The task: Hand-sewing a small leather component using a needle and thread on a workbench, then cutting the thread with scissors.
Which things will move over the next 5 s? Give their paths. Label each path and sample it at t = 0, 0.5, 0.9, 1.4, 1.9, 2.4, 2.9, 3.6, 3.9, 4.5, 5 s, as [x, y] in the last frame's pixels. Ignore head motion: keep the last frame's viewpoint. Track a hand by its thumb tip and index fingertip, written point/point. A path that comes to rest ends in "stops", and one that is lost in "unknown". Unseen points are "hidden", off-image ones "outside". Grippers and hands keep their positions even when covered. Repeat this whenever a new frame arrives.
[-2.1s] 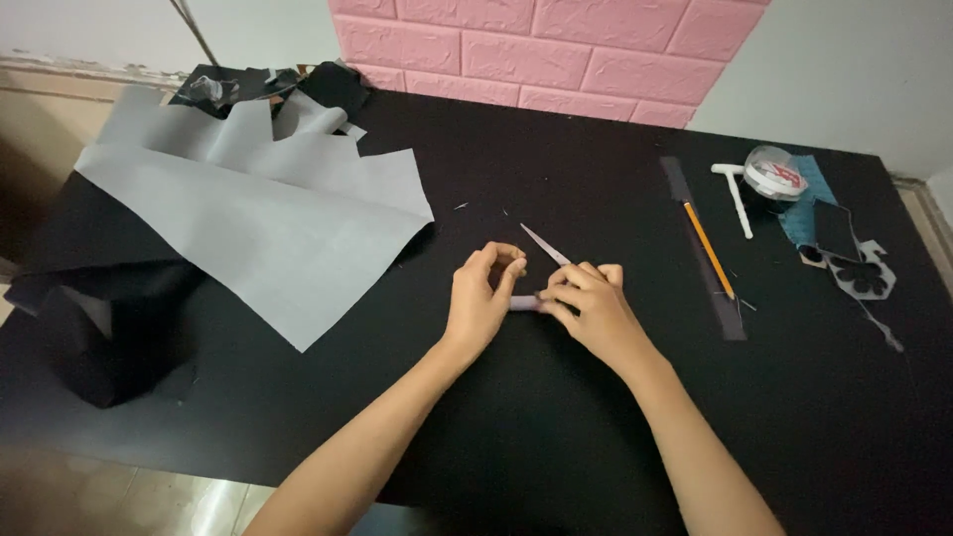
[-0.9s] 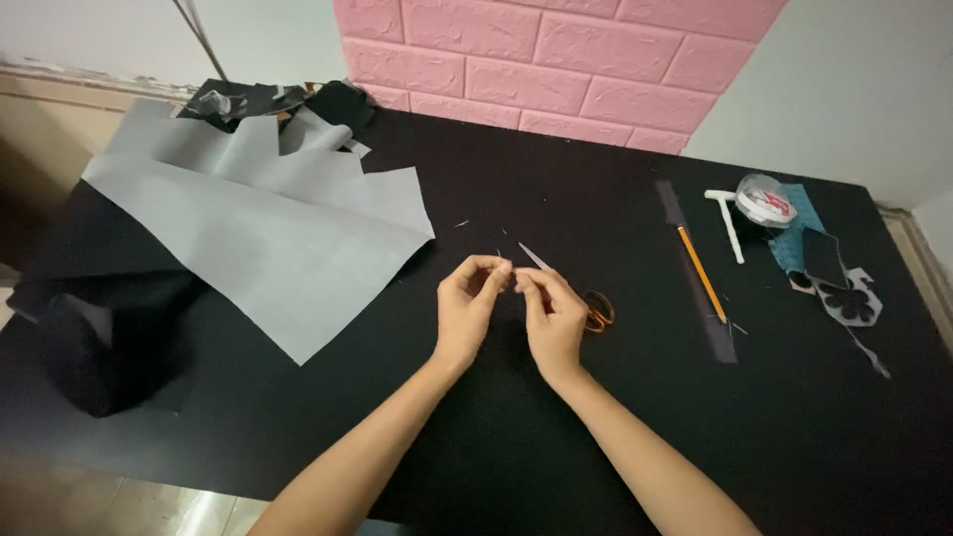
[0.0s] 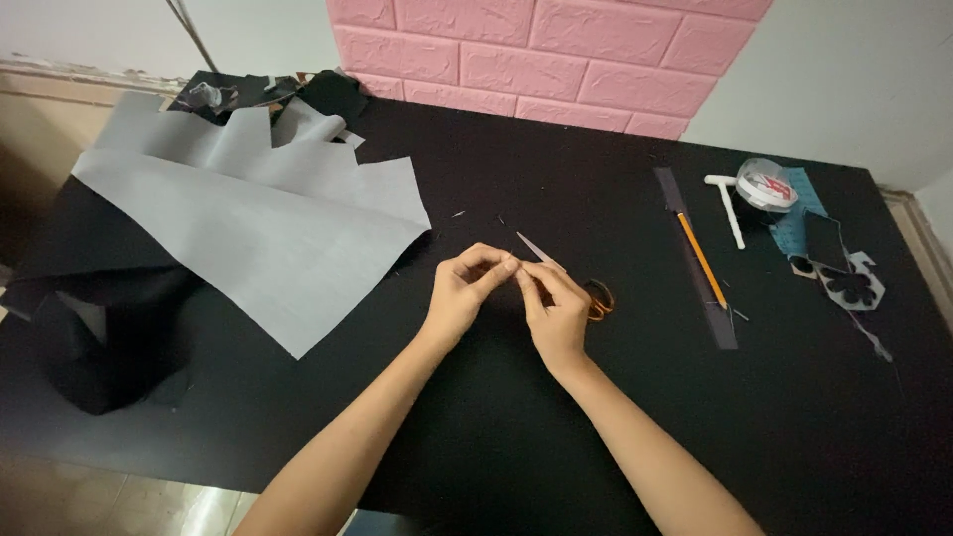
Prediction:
orange-handled scissors: [567, 277] [567, 277] [567, 277] [567, 277] [612, 252] [571, 324] [572, 315] [614, 273] stops
thin sewing needle: [515, 262] [533, 278] [535, 276] [535, 277] [525, 263] [522, 259] [524, 261] [527, 262] [531, 268] [545, 275] [546, 272]
left hand: [519, 263]/[519, 261] [529, 278]/[533, 277] [533, 275]/[538, 275] [530, 278]/[535, 275] [517, 267]/[525, 269] [509, 270]/[523, 269] [515, 270]/[523, 272] [520, 269]/[528, 272] [535, 279]/[537, 278] [545, 284]/[547, 277] [551, 285]/[551, 274]
right hand: [515, 268]/[512, 266] [534, 261]/[530, 254] [541, 258]/[532, 252] [576, 259]/[573, 256] [623, 284]/[629, 274] [587, 333]/[573, 379] [570, 328]/[579, 354] [595, 284]/[600, 287] [535, 264]/[527, 261] [569, 256]/[567, 256] [551, 267]/[551, 265]

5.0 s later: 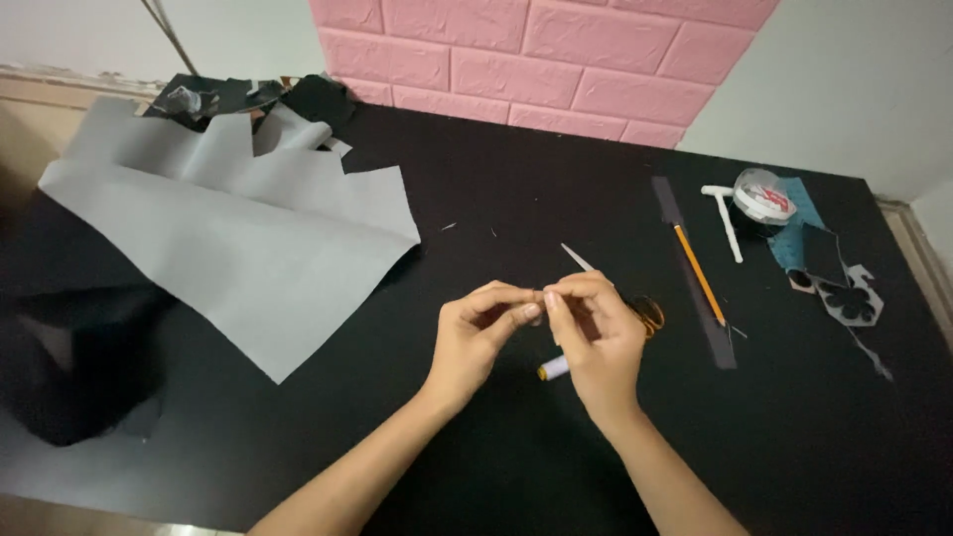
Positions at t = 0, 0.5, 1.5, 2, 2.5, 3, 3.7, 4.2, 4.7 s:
white thread spool with yellow ends: [560, 365] [560, 365] [542, 377] [531, 354] [530, 344] stops
thin sewing needle: [541, 296] [561, 325] hidden hidden [586, 276] [631, 252] [643, 269] [643, 262] [621, 272]
left hand: [546, 311]/[546, 299] [562, 327]/[565, 324] [564, 394]/[570, 391] [562, 368]/[565, 368] [584, 291]/[590, 274] [631, 270]/[638, 264] [634, 282]/[643, 271] [625, 282]/[640, 261] [597, 291]/[620, 274]
right hand: [546, 293]/[545, 290] [583, 233]/[581, 232] [870, 97]/[867, 109] [722, 205]/[720, 204] [587, 280]/[582, 282] [640, 259]/[644, 264] [645, 271]/[657, 277] [649, 267]/[647, 276] [629, 279]/[627, 277]

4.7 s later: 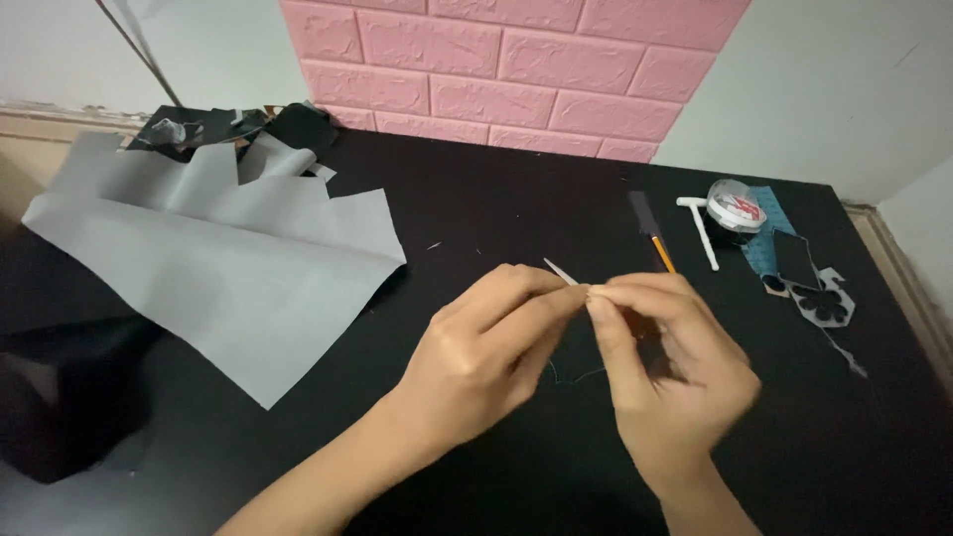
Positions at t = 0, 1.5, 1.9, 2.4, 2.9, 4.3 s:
white thread spool with yellow ends: [516, 359] [516, 359] [516, 359] hidden hidden [469, 307]
thin sewing needle: [587, 290] [489, 313] [465, 293] [419, 280] [364, 270] [252, 251]
left hand: [566, 309]/[585, 293] [482, 322]/[485, 316] [461, 296]/[462, 294] [406, 261]/[418, 273] [331, 240]/[339, 258] [220, 219]/[226, 235]
right hand: [597, 296]/[595, 294] [537, 298]/[531, 293] [565, 290]/[559, 289] [483, 357]/[481, 345] [490, 342]/[490, 341] [453, 315]/[454, 312]

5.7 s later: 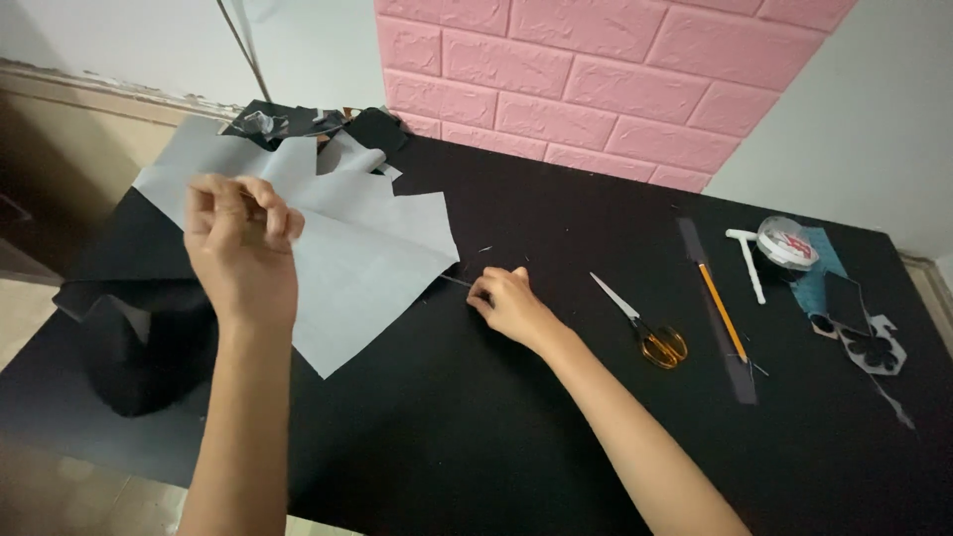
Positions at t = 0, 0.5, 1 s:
white thread spool with yellow ends: [485, 295] [513, 298] [530, 300]
right hand: [469, 303]/[471, 303] [499, 301]/[498, 301] [514, 302]/[516, 310]

